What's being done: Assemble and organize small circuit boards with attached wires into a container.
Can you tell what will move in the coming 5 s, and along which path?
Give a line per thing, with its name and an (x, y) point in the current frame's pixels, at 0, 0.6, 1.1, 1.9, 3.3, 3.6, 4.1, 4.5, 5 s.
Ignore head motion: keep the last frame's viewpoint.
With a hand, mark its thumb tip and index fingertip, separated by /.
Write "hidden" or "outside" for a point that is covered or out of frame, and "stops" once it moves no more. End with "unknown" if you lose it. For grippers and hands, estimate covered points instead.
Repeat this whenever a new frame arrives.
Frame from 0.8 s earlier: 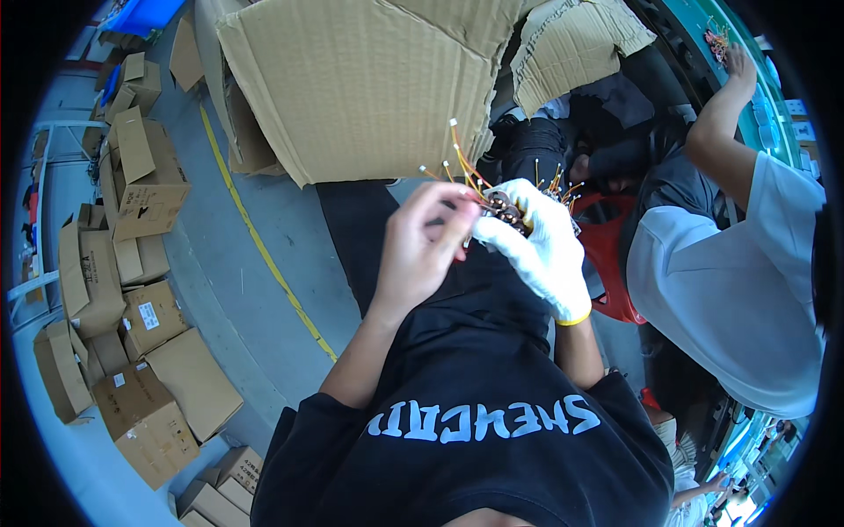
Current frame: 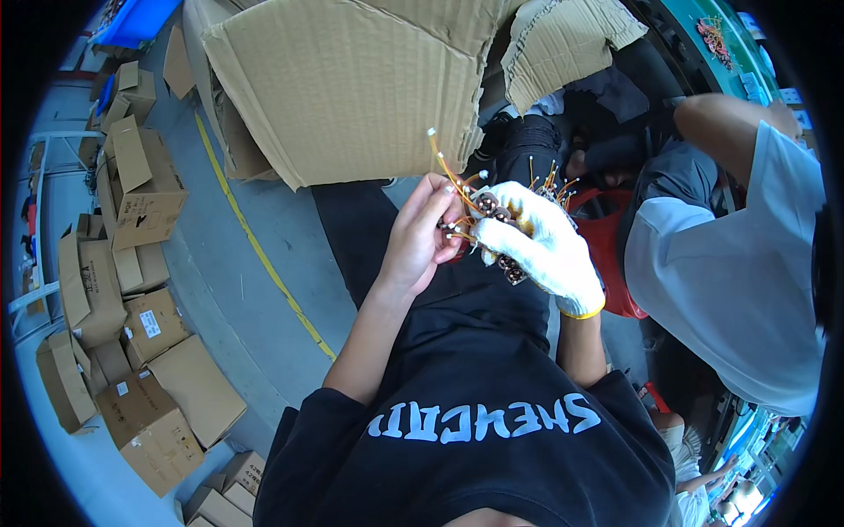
bunch of small circuit boards with orange wires: (493, 227) (497, 233) (491, 237) (534, 224) (515, 209) (518, 206) (519, 211) (519, 186) (510, 196)
left hand: (444, 184)/(460, 201) (436, 187)/(431, 193) (472, 206)/(467, 205) (424, 185)/(436, 183) (513, 200)/(510, 208) (497, 188)/(502, 198) (496, 184)/(508, 197) (515, 174)/(513, 182) (484, 168)/(487, 192)
right hand: (484, 231)/(482, 213) (484, 231)/(482, 224) (477, 246)/(480, 235) (535, 211)/(531, 203) (508, 237)/(521, 190) (504, 231)/(523, 187) (532, 208)/(531, 179) (513, 213)/(529, 178) (510, 211)/(518, 189)

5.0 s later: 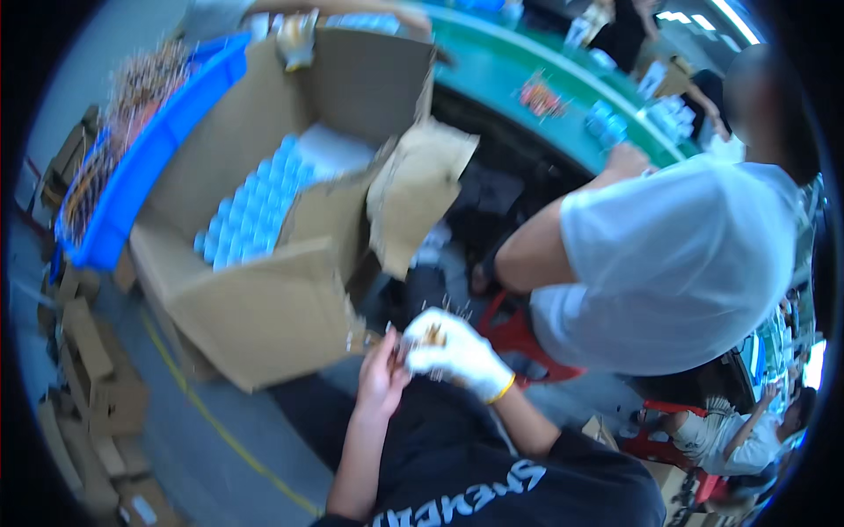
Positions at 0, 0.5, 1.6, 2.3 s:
bunch of small circuit boards with orange wires: (411, 345) (426, 348) stops
left hand: (386, 330)/(395, 348) (398, 334)/(409, 338) (400, 329)/(416, 332) (413, 331)/(413, 327)
right hand: (412, 360)/(413, 339) (419, 349)/(416, 323) (432, 345)/(430, 317) (437, 334)/(439, 312)

